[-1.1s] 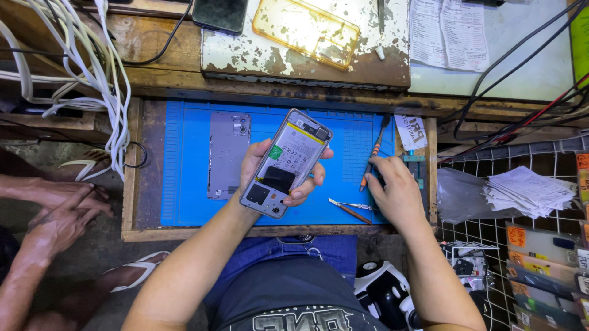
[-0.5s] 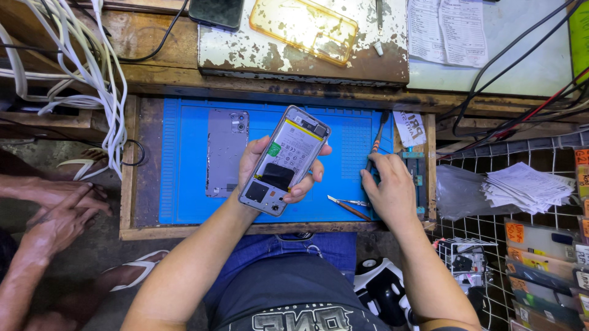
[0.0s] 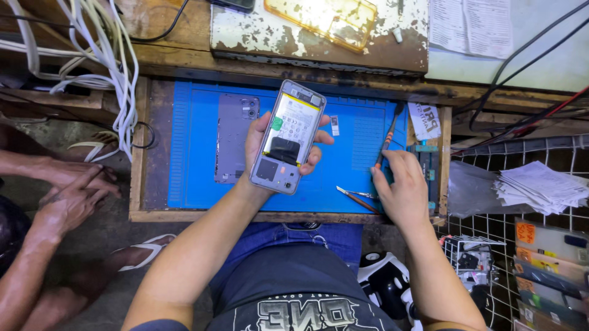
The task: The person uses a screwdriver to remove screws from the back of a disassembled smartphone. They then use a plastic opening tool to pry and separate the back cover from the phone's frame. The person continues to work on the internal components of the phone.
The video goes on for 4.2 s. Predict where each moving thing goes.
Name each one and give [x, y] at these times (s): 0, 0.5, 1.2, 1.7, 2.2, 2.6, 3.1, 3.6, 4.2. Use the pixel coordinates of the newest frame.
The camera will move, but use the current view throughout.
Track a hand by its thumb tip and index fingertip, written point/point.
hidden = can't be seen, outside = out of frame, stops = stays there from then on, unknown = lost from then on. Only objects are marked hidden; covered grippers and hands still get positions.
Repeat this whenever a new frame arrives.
opened smartphone with exposed battery: [288, 137] [289, 137] [290, 137] [292, 138] [294, 135] [290, 133] [288, 127] [293, 122] [288, 121]
silver precision screwdriver: [367, 195] [367, 195] [367, 195] [367, 195] [367, 195] [367, 195] [367, 195] [384, 179] [314, 184]
left hand: [264, 108]/[327, 117] [268, 109]/[326, 117] [267, 109]/[325, 116] [270, 115]/[322, 114] [274, 118]/[313, 112] [271, 114]/[311, 111] [264, 112]/[301, 101] [267, 110]/[302, 96] [261, 112]/[296, 94]
right hand: [375, 169]/[385, 151] [364, 203]/[369, 188] [321, 205]/[321, 192] [303, 189]/[305, 166] [303, 176]/[293, 154] [302, 177]/[296, 150] [380, 186]/[382, 179] [389, 185]/[391, 177] [322, 194]/[321, 183]

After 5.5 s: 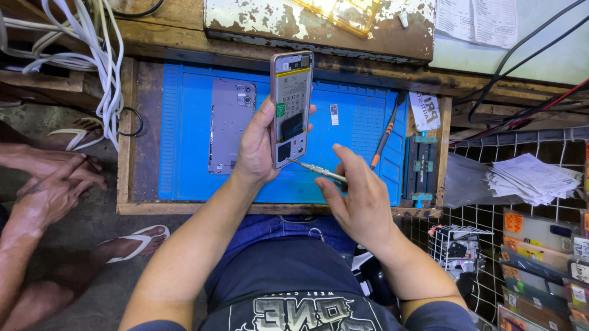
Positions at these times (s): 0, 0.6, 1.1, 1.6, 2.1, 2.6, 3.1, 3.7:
right hand: [319, 182]/[337, 147] [327, 184]/[324, 175] [319, 187]/[318, 176] [320, 179]/[328, 161] [317, 187]/[336, 153] [319, 185]/[329, 155] [318, 185]/[320, 169] [319, 187]/[315, 177]

